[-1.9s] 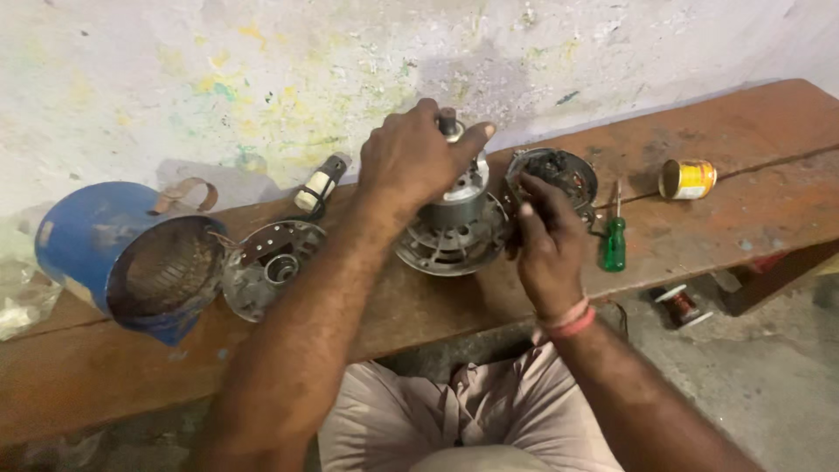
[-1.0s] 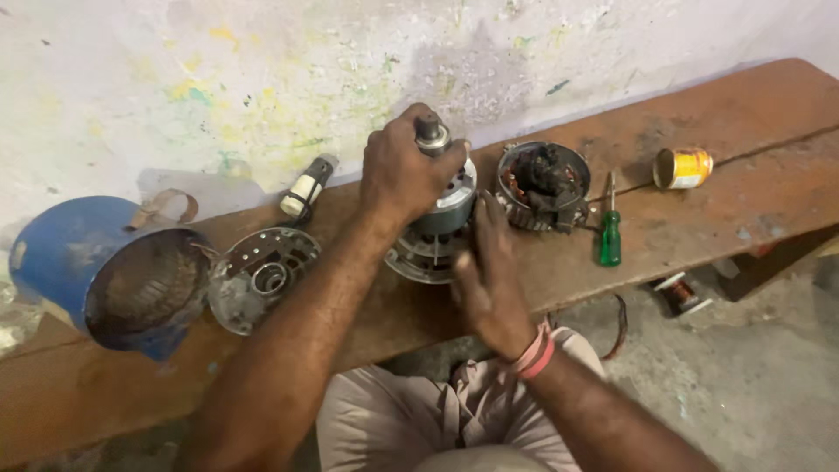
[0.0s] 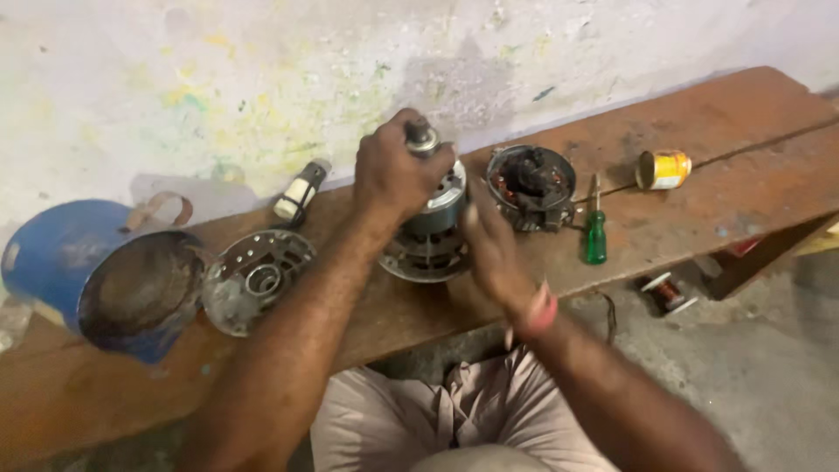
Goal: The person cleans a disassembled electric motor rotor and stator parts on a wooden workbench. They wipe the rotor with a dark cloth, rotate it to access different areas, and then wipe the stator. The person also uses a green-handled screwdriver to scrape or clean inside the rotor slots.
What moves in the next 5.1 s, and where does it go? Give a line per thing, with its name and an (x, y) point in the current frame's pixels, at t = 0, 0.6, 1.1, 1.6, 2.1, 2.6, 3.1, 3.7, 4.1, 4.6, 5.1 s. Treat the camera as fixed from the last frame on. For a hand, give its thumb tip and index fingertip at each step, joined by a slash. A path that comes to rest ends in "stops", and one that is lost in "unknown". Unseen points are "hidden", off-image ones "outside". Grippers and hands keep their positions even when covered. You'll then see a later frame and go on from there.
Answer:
left hand: (450, 146)/(432, 141) (450, 150)/(432, 145) (453, 148)/(432, 138) (452, 147)/(432, 138) (456, 154)/(437, 143) (440, 138)/(424, 132) (448, 140)/(434, 127) (451, 140)/(432, 132) (445, 146)/(431, 134) (448, 149)/(430, 141) (453, 147)/(426, 123)
right hand: (471, 210)/(463, 169) (472, 216)/(458, 184) (465, 217)/(466, 174) (451, 228)/(476, 166) (470, 203)/(464, 160) (454, 242)/(462, 197) (441, 239)/(454, 182) (466, 184)/(454, 142) (479, 167)/(456, 167) (523, 159)/(526, 143) (531, 167)/(530, 160)

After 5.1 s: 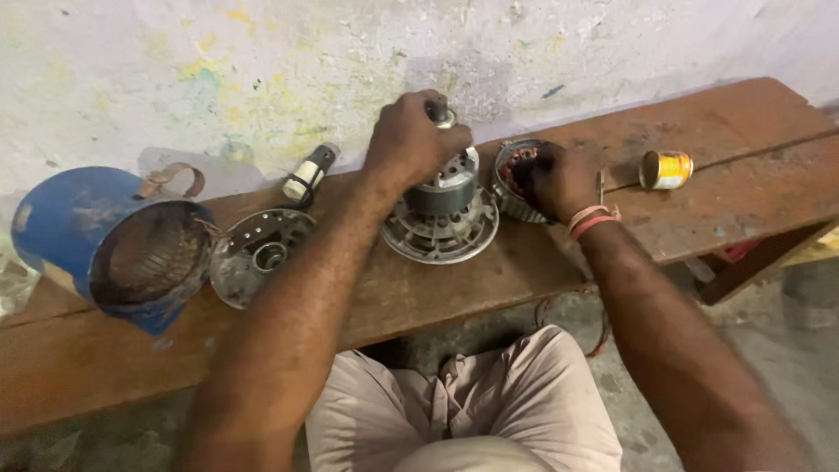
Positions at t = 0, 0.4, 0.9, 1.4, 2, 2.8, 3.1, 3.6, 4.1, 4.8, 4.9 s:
metal motor rotor with shaft and end cover: (440, 193) (417, 178) (421, 183) (414, 183) (416, 182) (430, 195) (438, 194) (434, 194) (440, 179) (442, 186) (440, 187)
dark cloth: (532, 174) (524, 172) (467, 156) (468, 156) (563, 142) (485, 164) (550, 144) (506, 172) (483, 234) (416, 137) (422, 134)
left hand: (468, 134)/(442, 111) (421, 116)/(412, 118) (429, 123)/(424, 120) (418, 124)/(413, 124) (408, 127)/(411, 119) (450, 142)/(438, 134) (466, 138)/(443, 133) (476, 122)/(442, 135) (478, 286)/(456, 223) (426, 168)/(423, 177) (421, 173)/(420, 174)
right hand: (540, 161)/(540, 155) (536, 166)/(546, 151) (458, 129)/(457, 133) (449, 143)/(453, 137) (574, 136)/(564, 125) (472, 166)/(472, 155) (549, 139)/(548, 133) (507, 135)/(520, 146) (518, 263)/(494, 217) (422, 200)/(458, 119) (421, 199)/(458, 120)

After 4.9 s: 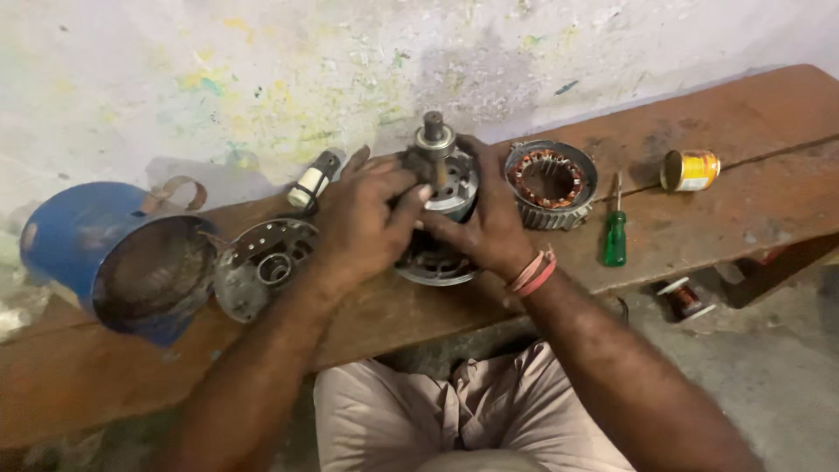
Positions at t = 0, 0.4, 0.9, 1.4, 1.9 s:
dark cloth: (413, 168) (420, 164) (377, 167) (421, 170) (369, 145)
left hand: (421, 192)/(421, 192) (467, 215)/(446, 175) (360, 131)/(372, 124) (454, 165)/(429, 131) (382, 94)/(380, 79)
right hand: (422, 219)/(459, 135) (442, 219)/(464, 140) (423, 222)/(465, 139) (432, 221)/(467, 141) (431, 220)/(473, 139)

